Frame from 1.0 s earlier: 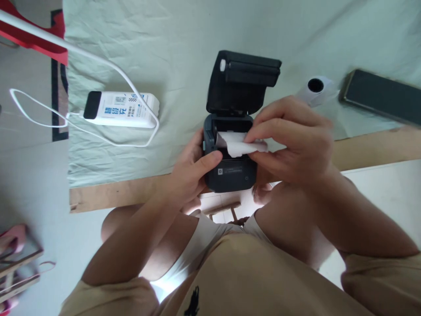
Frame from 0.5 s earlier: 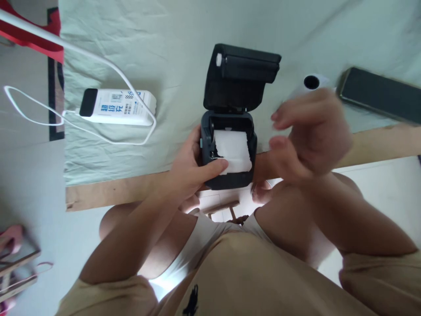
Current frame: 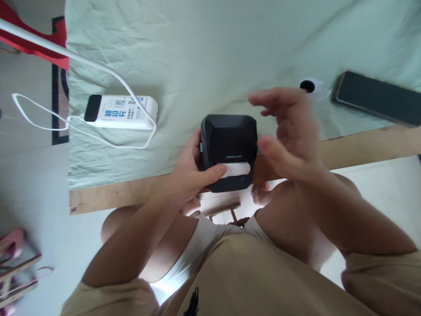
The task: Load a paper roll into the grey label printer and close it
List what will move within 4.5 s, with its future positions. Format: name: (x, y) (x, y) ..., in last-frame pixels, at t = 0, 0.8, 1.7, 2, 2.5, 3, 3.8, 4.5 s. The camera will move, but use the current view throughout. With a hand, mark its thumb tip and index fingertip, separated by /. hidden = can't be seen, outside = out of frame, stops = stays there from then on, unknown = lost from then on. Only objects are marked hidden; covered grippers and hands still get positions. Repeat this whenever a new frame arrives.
white paper roll: hidden hidden (231, 149) (226, 140) (239, 149) (268, 111) (264, 115) (264, 115)
left hand: (233, 168)/(219, 131) (203, 127)/(209, 140) (200, 129)/(212, 137) (202, 123)/(214, 133) (225, 139)/(221, 141) (216, 134)/(217, 138) (220, 135)/(217, 136) (219, 136)/(217, 136)

